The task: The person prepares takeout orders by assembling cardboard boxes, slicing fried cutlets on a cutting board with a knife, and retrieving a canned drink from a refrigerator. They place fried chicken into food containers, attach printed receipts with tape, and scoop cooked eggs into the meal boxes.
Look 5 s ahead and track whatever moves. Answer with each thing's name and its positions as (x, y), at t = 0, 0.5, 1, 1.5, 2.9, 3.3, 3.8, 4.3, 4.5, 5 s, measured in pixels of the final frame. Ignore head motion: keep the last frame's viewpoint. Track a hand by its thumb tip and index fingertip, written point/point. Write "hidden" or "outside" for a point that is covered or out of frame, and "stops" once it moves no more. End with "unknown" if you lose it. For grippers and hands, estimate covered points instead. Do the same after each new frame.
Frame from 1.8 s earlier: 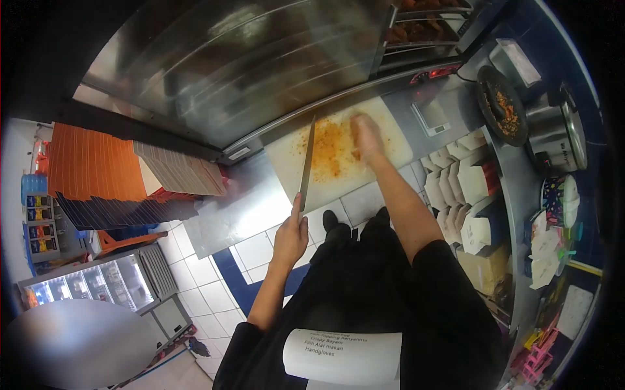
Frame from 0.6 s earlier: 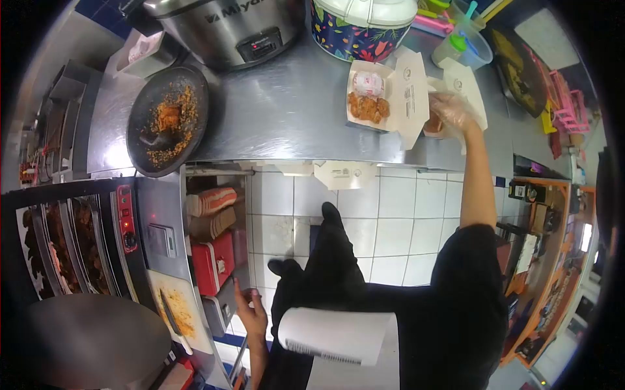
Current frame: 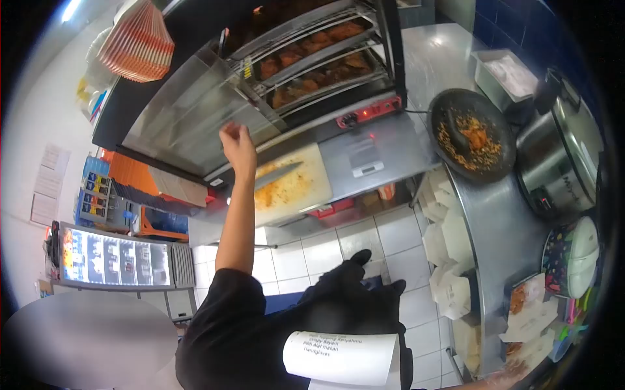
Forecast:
sliding glass warmer door: (200, 112) (284, 87) (321, 75) (321, 75) hidden hidden hidden hidden hidden hidden
long printed receipt: (342, 359) (342, 359) (342, 359) (342, 359) outside outside outside outside outside hidden
left hand: (247, 128)/(236, 123) (323, 73)/(307, 67) (390, 108)/(387, 99) (266, 180)/(265, 189) (376, 370)/(403, 374) outside unknown
right hand: (519, 369)/(527, 358) (475, 385)/(484, 364) (446, 218)/(417, 200) (302, 183)/(294, 191) outside outside unknown

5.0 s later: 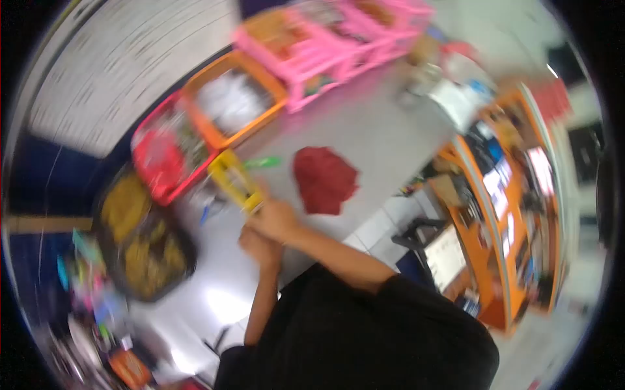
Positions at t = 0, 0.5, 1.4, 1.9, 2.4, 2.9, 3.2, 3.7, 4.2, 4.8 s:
red cloth: (324, 179) (324, 179) (341, 170) (372, 161) (381, 157) (441, 247) hidden hidden hidden hidden
left hand: (274, 227)/(258, 222) (270, 223)/(247, 221) (339, 163)/(319, 161) (363, 154)/(346, 167) (368, 156)/(348, 163) (384, 246)/(387, 231) outside outside/(323, 389) outside outside
right hand: (252, 219)/(264, 180) (416, 181)/(411, 181) (503, 191)/(508, 189) (499, 135)/(502, 134) (498, 128)/(501, 125) (440, 280)/(428, 275) (316, 358)/(313, 353) outside outside outside

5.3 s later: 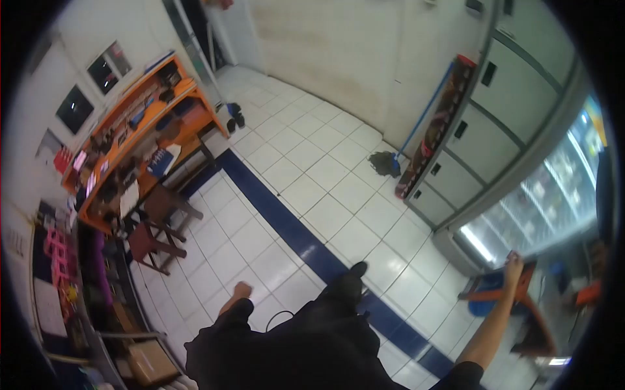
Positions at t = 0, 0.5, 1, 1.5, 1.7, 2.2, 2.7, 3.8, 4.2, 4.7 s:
glass refrigerator door: (542, 200) (549, 200) (577, 274) (574, 314) (565, 319) (570, 325) (575, 307) (549, 253) stops
left hand: (254, 288)/(251, 291) (366, 214)/(360, 215) (540, 209)/(540, 208) (558, 190)/(556, 190) (549, 228)/(546, 227) (530, 222)/(527, 220) (535, 223)/(534, 220) outside outside unknown
right hand: (510, 255)/(510, 253) (545, 144)/(551, 158) (560, 264)/(565, 247) (551, 326)/(555, 321) (543, 341)/(550, 332) (549, 338)/(553, 331) (555, 326)/(555, 321) outside outside outside

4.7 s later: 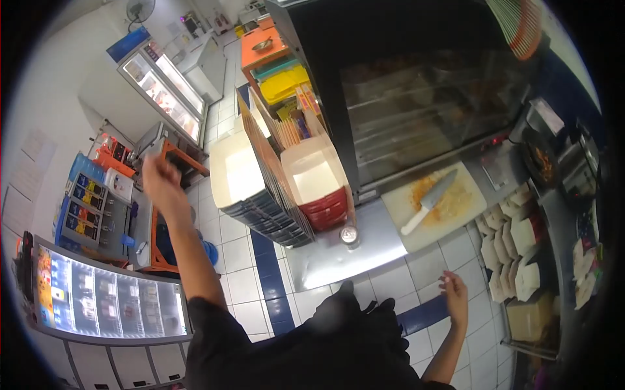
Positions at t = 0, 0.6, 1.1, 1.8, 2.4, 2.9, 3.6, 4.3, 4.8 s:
red cardboard takeout box: hidden (252, 116) (252, 116) (472, 150) (567, 195) (569, 221) stops
left hand: (153, 158)/(166, 157) (244, 106)/(249, 98) (244, 98)/(249, 96) (328, 86)/(317, 58) (580, 204)/(580, 198) (570, 196)/(570, 192) (550, 209)/(548, 196) (531, 225)/(536, 216) (535, 201)/(534, 200)
right hand: (447, 279)/(444, 275) (410, 290)/(413, 290) (415, 283)/(415, 285) (520, 265)/(522, 266) (521, 293)/(516, 291) (527, 341)/(521, 344) (464, 366)/(452, 364) (521, 322)/(514, 325) (495, 345)/(494, 346)

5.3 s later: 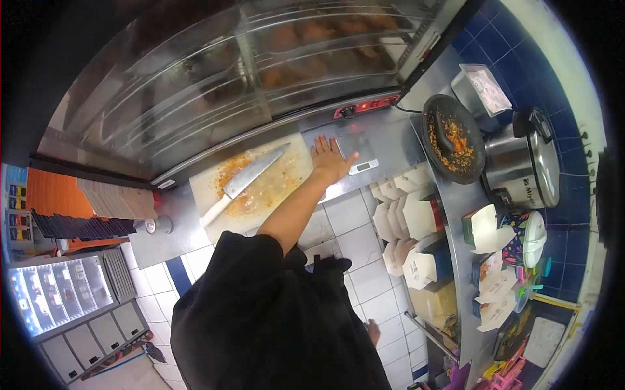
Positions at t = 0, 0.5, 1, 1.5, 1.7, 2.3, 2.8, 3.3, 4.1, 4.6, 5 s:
sliding glass warmer door: (327, 54) (327, 54) (327, 54) (327, 54) (327, 54) (327, 54) (327, 54) (327, 54) (285, 32) (233, 46) (233, 46)
metal tray of fried chicken: (327, 68) (327, 68) (327, 68) (327, 68) (327, 68) (327, 68) (327, 68) (327, 68) (327, 68) (332, 79) (336, 98)
left hand: (353, 153)/(327, 138) (376, 211)/(351, 204) (374, 190)/(352, 189) (248, 200)/(255, 188) (221, 212)/(209, 200) (226, 217)/(217, 206) (269, 219)/(267, 215) (368, 189)/(369, 183) (370, 164)/(367, 163) (340, 122)/(339, 126) (317, 107)/(315, 114)
right hand: (362, 323)/(365, 320) (361, 313)/(364, 310) (407, 259)/(405, 261) (309, 179)/(309, 195) (284, 165)/(288, 174) (265, 196)/(259, 195) (296, 168)/(272, 161) (417, 84)/(409, 73) (372, 75)/(367, 63) (362, 110)/(357, 99) (351, 106)/(380, 84)

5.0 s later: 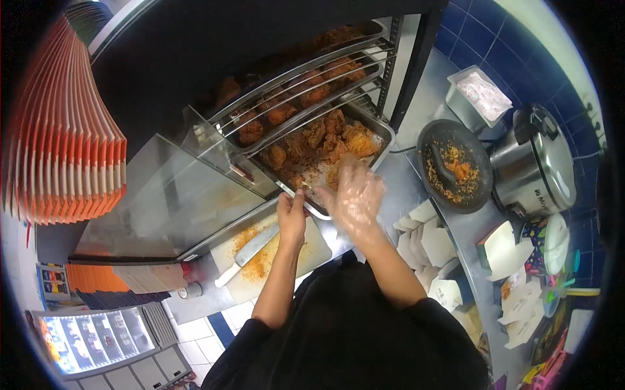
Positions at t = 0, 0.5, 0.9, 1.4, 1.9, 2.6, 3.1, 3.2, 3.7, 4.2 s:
metal tray of fried chicken: (327, 156) (338, 177) (317, 176) (306, 168) (337, 172) (320, 173) (336, 182) (338, 181) (347, 179) (344, 184)
fried chicken piece: (338, 174) (368, 179) (414, 199) (504, 241) (506, 232) stops
fried chicken piece: hidden (292, 178) (292, 178) (292, 178) (300, 182) (478, 190) (497, 233) stops
fried chicken piece: hidden hidden hidden hidden hidden (326, 167) (326, 167) (326, 167) (331, 168) (321, 191)
left hand: (298, 188)/(299, 193) (320, 217)/(322, 216) (318, 220)/(314, 220) (323, 215)/(325, 217) (333, 218)/(334, 220) (333, 220)/(332, 216) (335, 221)/(336, 221) (334, 220)/(337, 222) (342, 231)/(342, 234) (342, 231)/(343, 234)
right hand: (323, 190)/(348, 159) (372, 197)/(384, 173) (432, 193)/(415, 179) (510, 239)/(509, 244) (324, 192)/(312, 180) (470, 204)/(478, 195) (499, 223)/(497, 219) (491, 196)/(492, 186) (338, 180)/(326, 174) (348, 166)/(341, 145)

